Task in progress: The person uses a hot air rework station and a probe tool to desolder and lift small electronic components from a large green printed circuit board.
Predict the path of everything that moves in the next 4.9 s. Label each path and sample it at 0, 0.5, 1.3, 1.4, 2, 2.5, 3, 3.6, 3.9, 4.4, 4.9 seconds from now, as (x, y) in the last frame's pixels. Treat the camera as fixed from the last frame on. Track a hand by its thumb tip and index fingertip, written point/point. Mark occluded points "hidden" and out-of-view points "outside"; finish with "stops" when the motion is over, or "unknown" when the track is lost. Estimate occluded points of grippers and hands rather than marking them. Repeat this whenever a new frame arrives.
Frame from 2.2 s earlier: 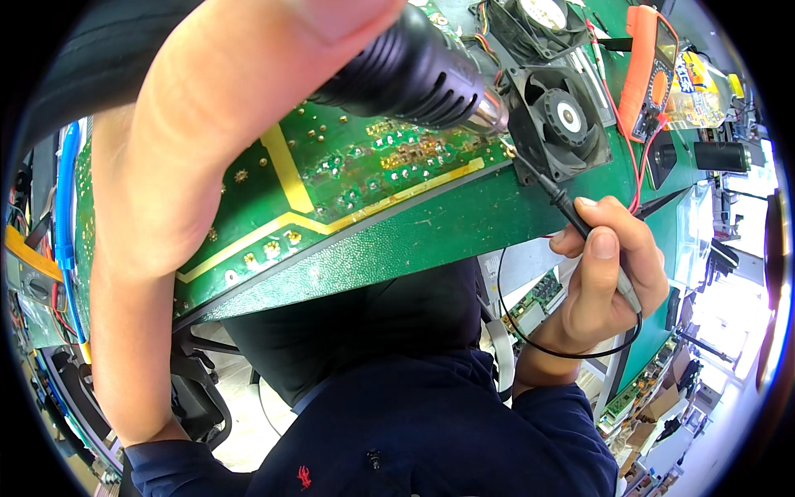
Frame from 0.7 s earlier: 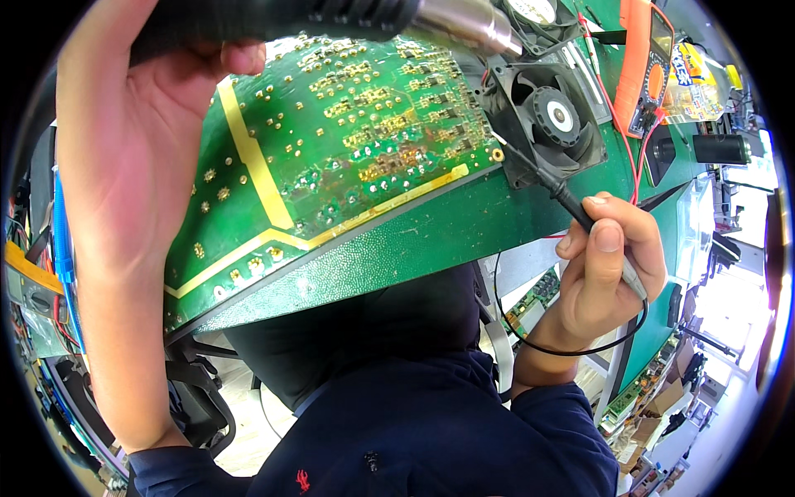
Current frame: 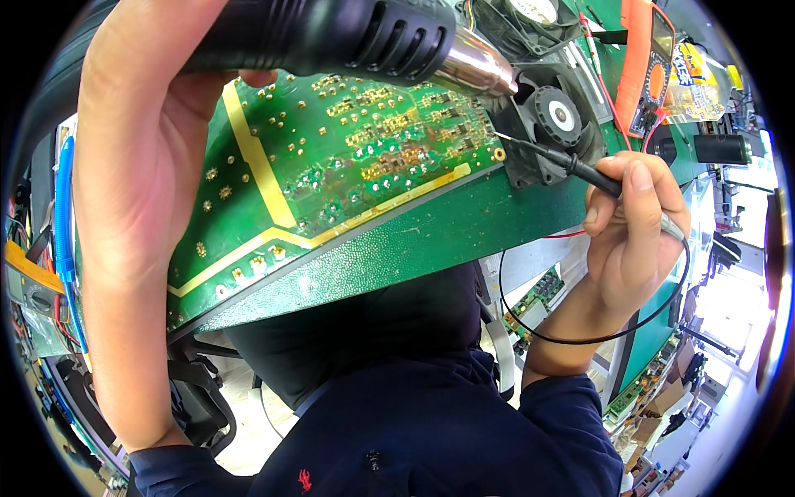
black hot air gun: (242, 32) (247, 33) (243, 36) (242, 36) (244, 38) (248, 45) (234, 30) outside (136, 2) (188, 35) (197, 35)
black probe with cable: (594, 176) (596, 168) (605, 126) (605, 125) (599, 122) (601, 126) (635, 81) (663, 68) (632, 105) (587, 120) (582, 117)
right hand: (642, 166)/(607, 162) (643, 151)/(605, 148) (645, 86)/(605, 102) (648, 86)/(610, 101) (634, 83)/(599, 98) (636, 84)/(601, 103) (678, 84)/(638, 62) (685, 100)/(671, 58) (698, 117)/(652, 83) (651, 133)/(605, 98) (646, 131)/(603, 99)

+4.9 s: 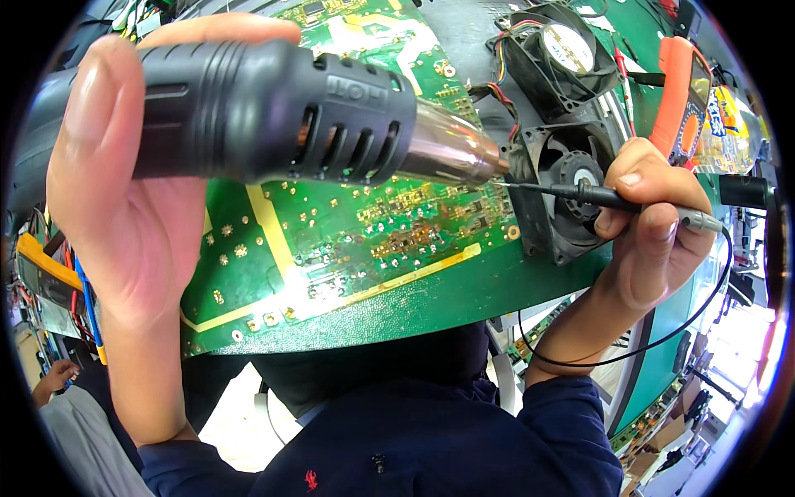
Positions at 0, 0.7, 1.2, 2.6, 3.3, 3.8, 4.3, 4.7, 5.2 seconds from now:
black hot air gun: (193, 109) (208, 97) (149, 50) (98, 36) hidden hidden hidden hidden hidden
black probe with cable: (605, 196) (650, 168) (680, 138) (703, 124) (728, 138) (712, 131) (704, 132) stops
right hand: (668, 225)/(631, 173) (712, 202)/(670, 153) (698, 160)/(686, 122) (732, 169)/(709, 112) (749, 188)/(740, 133) (721, 169)/(719, 125) (718, 169)/(711, 120) (714, 163)/(709, 118) (715, 162)/(707, 116)

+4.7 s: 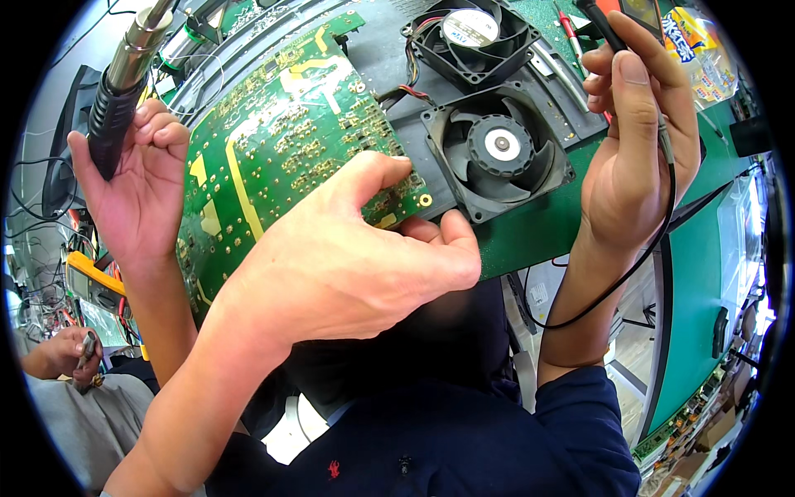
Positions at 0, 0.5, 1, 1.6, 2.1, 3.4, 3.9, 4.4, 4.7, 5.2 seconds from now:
black hot air gun: (111, 123) (110, 122) (110, 125) (112, 122) (126, 119) (120, 134) (114, 144) stops
black probe with cable: (612, 39) (611, 40) (623, 42) (623, 30) (617, 37) (631, 63) (629, 66) (627, 68) (633, 73) (639, 75)
left hand: (81, 127)/(136, 86) (87, 122)/(147, 80) (78, 132)/(131, 97) (80, 133)/(138, 96) (89, 124)/(147, 88) (100, 106)/(157, 95) (91, 113)/(151, 96) (91, 111)/(147, 103) (85, 115)/(149, 93) (89, 122)/(153, 103)
right hand: (638, 66)/(620, 23) (638, 64)/(618, 22) (613, 56)/(628, 23) (616, 53)/(627, 18) (603, 60)/(618, 22) (609, 44)/(613, 17) (606, 42)/(607, 14) (603, 39)/(607, 12) (605, 41)/(609, 13) (611, 41)/(604, 12)

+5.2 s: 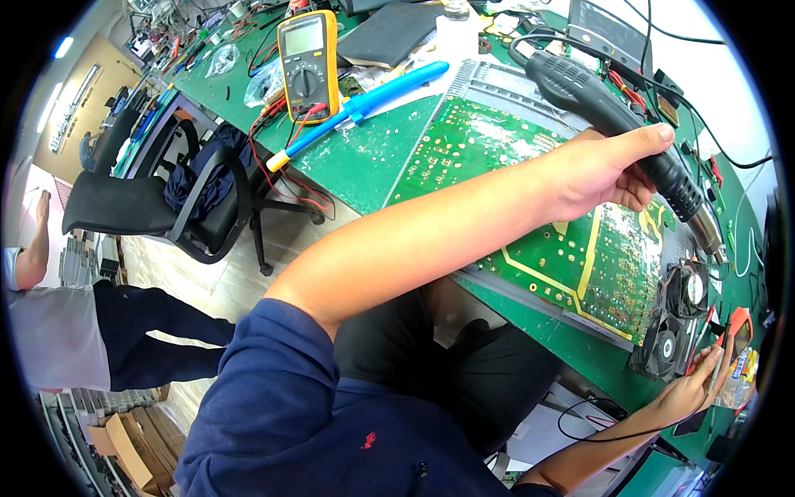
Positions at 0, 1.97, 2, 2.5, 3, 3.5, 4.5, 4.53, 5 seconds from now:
black hot air gun: (621, 122) (635, 192) (634, 191) (629, 175) (624, 129) (616, 169) (630, 208) stops
black probe with cable: (717, 367) (678, 360) (678, 359) (698, 364) (701, 354) (675, 364) stops
left hand: (665, 129)/(663, 176) (655, 154)/(650, 193) (655, 154)/(650, 193) (652, 136)/(651, 173) (622, 107)/(634, 146) (630, 135)/(632, 162) (645, 161)/(645, 197) stops
right hand: (722, 348)/(730, 334) (699, 360)/(685, 354) (698, 360)/(684, 354) (719, 375)/(710, 356) (711, 374)/(712, 355) (700, 374)/(687, 362) stops

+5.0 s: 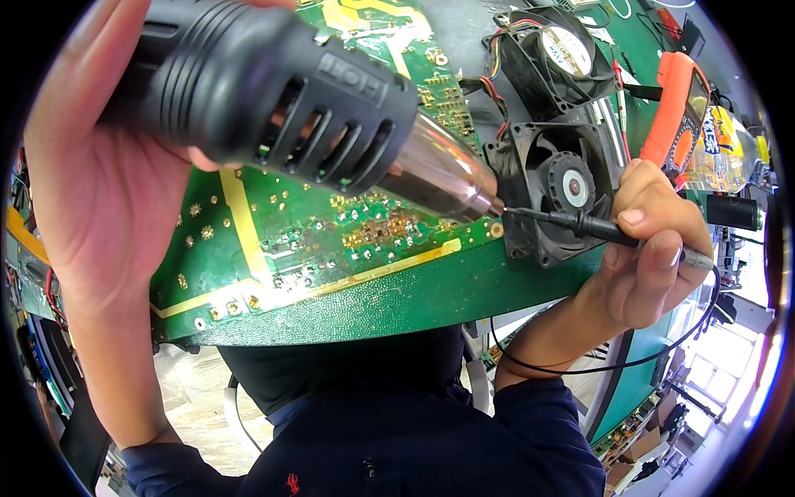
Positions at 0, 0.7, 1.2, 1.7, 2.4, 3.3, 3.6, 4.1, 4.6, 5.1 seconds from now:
black hot air gun: (180, 72) (179, 75) (182, 72) (190, 68) (153, 23) (204, 81) (209, 81) stops
black probe with cable: (605, 229) (606, 227) (612, 223) (613, 218) (693, 108) (606, 167) (610, 166) (604, 159) stops
right hand: (674, 251)/(632, 215) (674, 251)/(633, 209) (679, 230)/(637, 212) (692, 223)/(645, 200) (738, 138)/(703, 77) (667, 138)/(623, 138) (668, 138)/(624, 138) (663, 114)/(617, 123) stops

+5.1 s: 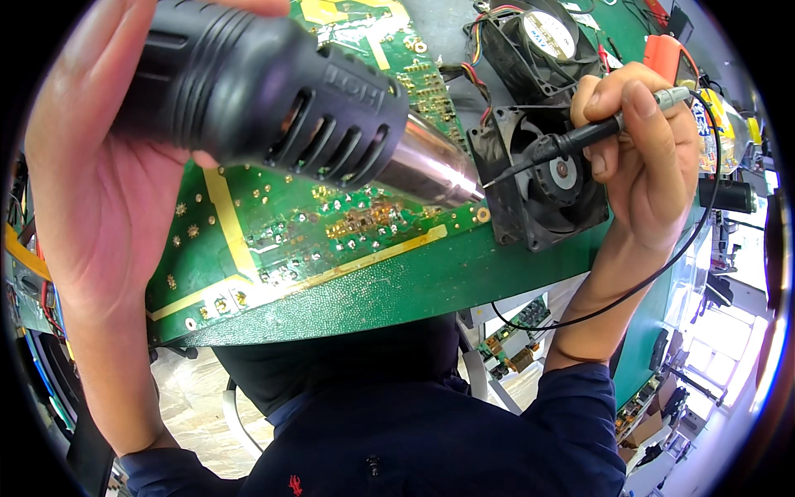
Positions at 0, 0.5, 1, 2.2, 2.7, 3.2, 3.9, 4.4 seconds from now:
black hot air gun: (190, 77) (199, 77) (200, 76) hidden (210, 77) stops

